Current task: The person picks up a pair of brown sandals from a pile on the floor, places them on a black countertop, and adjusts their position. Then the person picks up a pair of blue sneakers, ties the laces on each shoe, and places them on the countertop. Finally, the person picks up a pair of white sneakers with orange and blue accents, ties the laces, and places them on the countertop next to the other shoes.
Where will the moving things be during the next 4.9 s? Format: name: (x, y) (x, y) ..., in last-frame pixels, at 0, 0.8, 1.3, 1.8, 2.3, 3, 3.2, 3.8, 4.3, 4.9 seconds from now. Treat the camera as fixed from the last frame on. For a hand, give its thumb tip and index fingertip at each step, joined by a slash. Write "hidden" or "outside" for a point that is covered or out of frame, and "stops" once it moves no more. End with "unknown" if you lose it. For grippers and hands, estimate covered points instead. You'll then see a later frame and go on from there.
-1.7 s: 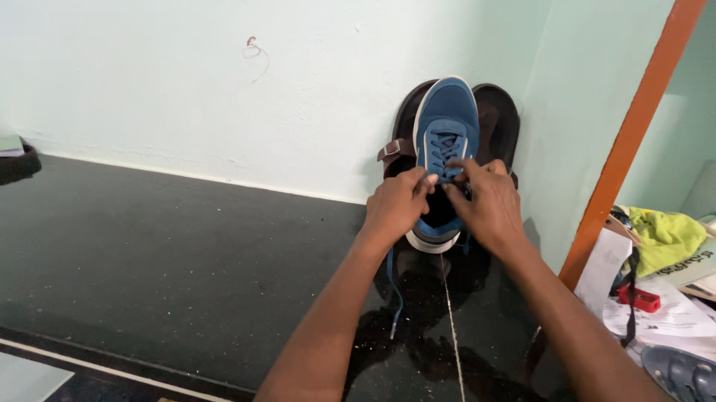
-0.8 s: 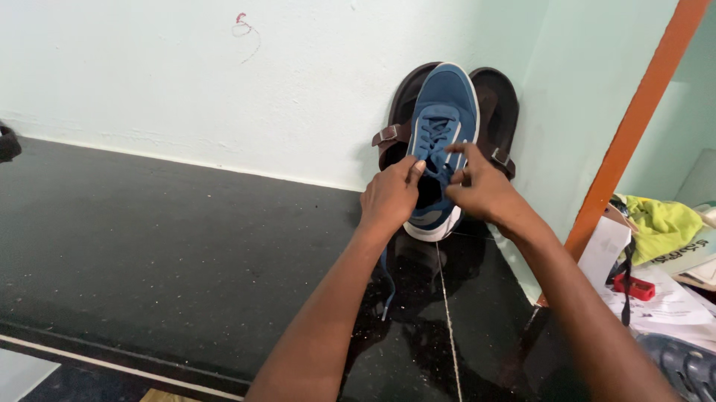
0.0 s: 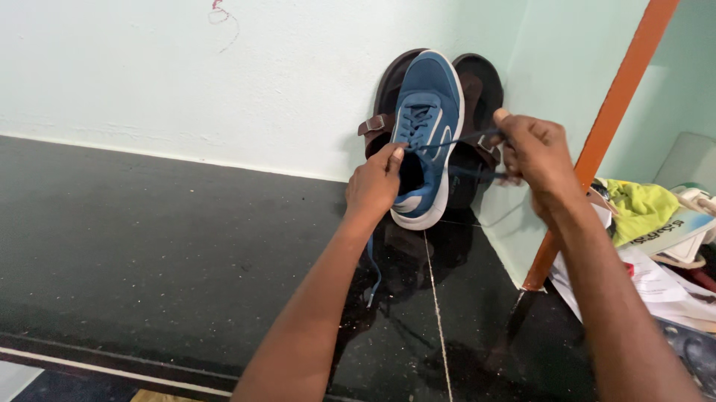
blue sneaker with white sole: (425, 136) (423, 136) (429, 142) (428, 139) (429, 139) (427, 136) (428, 137) (427, 140) (408, 133) (414, 137)
left hand: (402, 149)/(404, 146) (401, 144)/(404, 142) (388, 135)/(388, 144) (376, 136)/(381, 149) (371, 141)/(376, 157) (381, 142)/(383, 157) (377, 134)/(375, 150) (354, 109)/(365, 125) (374, 108)/(378, 106) (416, 161)/(411, 133)
right hand: (493, 118)/(491, 145) (443, 154)/(447, 152) (472, 164)/(476, 162) (484, 162)/(480, 159) (499, 170)/(481, 156) (489, 182)/(488, 178) (479, 181)/(494, 193) (553, 101)/(530, 121) (478, 102)/(460, 99) (420, 147)/(415, 142)

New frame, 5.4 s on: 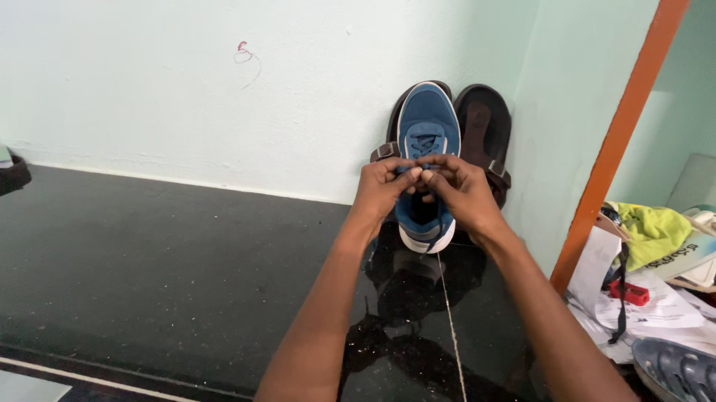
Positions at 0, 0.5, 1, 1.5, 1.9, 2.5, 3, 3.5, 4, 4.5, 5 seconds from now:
left hand: (420, 171)/(423, 166) (426, 189)/(424, 177) (431, 176)/(421, 169) (427, 172)/(424, 175) (402, 165)/(399, 167) (358, 150)/(355, 152) (368, 157)/(347, 140) (399, 160)/(404, 153) (404, 172)/(403, 168) (398, 162)/(394, 161) (390, 182)/(406, 169)
right hand: (429, 172)/(422, 164) (442, 166)/(436, 167) (439, 171)/(436, 171) (428, 187)/(436, 187) (458, 181)/(457, 183) (472, 179)/(468, 185) (474, 184)/(480, 181) (437, 200)/(452, 191) (447, 200)/(458, 196) (454, 214)/(468, 211) (443, 185)/(449, 181)

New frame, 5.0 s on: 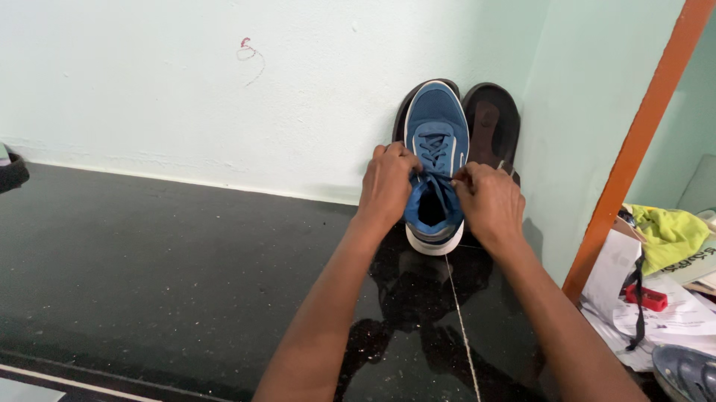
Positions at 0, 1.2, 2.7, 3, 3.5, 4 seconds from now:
left hand: (401, 180)/(418, 167) (413, 171)/(420, 167) (407, 193)/(404, 179) (394, 180)/(388, 174) (440, 153)/(433, 144) (460, 182)/(452, 173)
right hand: (455, 184)/(461, 179) (460, 177)/(460, 173) (486, 174)/(495, 176) (510, 172)/(509, 169) (492, 154)/(495, 147) (467, 160)/(458, 148)

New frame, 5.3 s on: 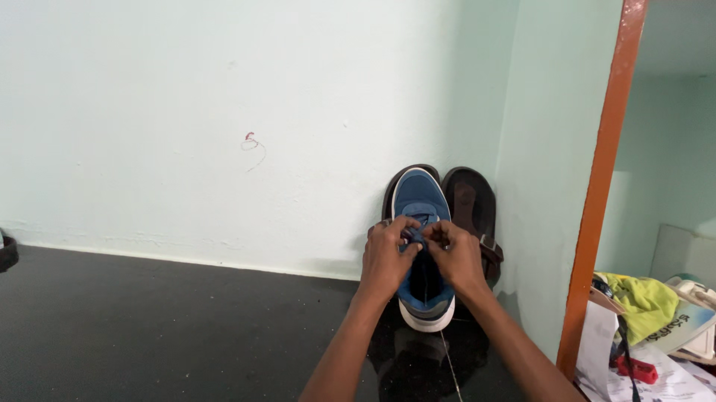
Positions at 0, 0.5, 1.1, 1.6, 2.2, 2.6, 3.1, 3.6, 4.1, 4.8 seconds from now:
blue sneaker with white sole: (422, 242) (418, 243) (419, 244) (419, 245) (417, 242) (430, 230) (341, 210) (359, 226) (359, 225) (347, 231)
left hand: (420, 247)/(415, 227) (414, 242)/(405, 232) (417, 232)/(419, 228) (389, 234)/(391, 230) (404, 249)/(384, 260) (417, 268)/(404, 267) (331, 247)/(319, 254) (340, 263)/(329, 255) (346, 264)/(319, 251) (305, 272)/(281, 259)
right hand: (428, 241)/(428, 232) (428, 241)/(437, 235) (427, 248)/(433, 257) (465, 260)/(471, 275) (443, 255)/(462, 277) (444, 271)/(458, 271) (359, 249)/(373, 245) (369, 259)/(376, 258) (351, 260)/(385, 244) (363, 254)/(378, 220)

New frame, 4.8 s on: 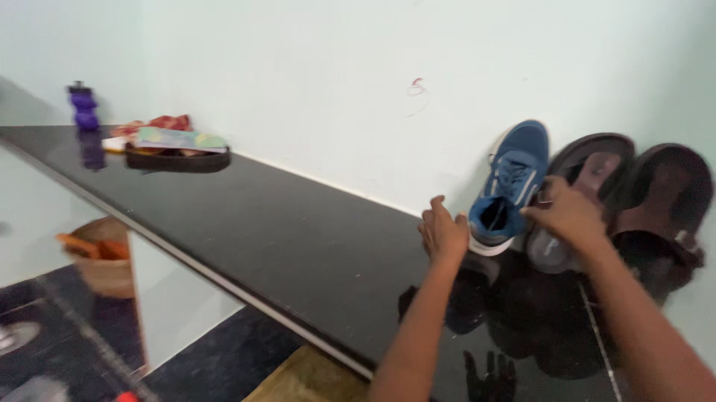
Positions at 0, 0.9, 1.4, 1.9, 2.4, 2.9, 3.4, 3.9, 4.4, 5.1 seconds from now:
blue sneaker with white sole: hidden outside outside outside outside outside outside outside outside (585, 48)
left hand: (463, 215)/(440, 197) outside outside outside outside outside outside outside outside (458, 213)/(426, 124)
right hand: (524, 214)/(549, 182) (227, 289)/(239, 259) outside outside outside outside outside (77, 344)/(76, 329) (152, 308)/(170, 266) (591, 131)/(611, 87)

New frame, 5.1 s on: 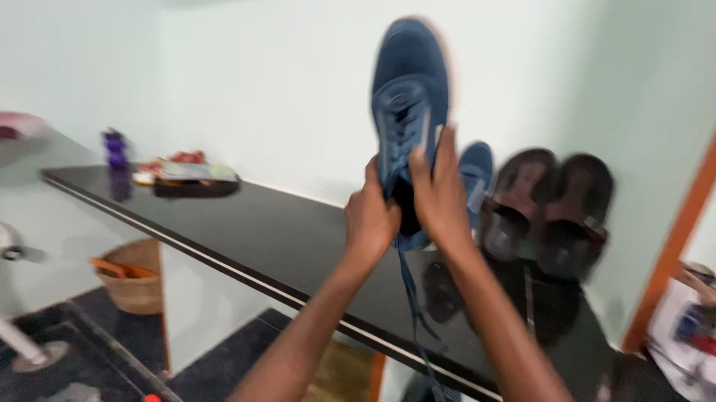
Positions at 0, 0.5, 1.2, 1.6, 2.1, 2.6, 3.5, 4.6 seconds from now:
blue sneaker with white sole: (411, 128) (526, 158) (549, 193) (506, 212) (539, 220) (517, 209) (512, 202) (511, 202)
left hand: (388, 201)/(369, 157) (475, 219)/(469, 173) (518, 240)/(504, 191) (545, 253)/(539, 195) (526, 232)/(512, 207) (496, 243)/(491, 233) (501, 232)/(493, 233) (510, 212)/(513, 221)
right hand: (420, 157)/(449, 136) (546, 123)/(584, 97) (538, 253)/(556, 233) (529, 269)/(542, 250) (542, 259)/(547, 254) (528, 245)/(540, 236) (518, 222)/(526, 237) (505, 235)/(517, 236)

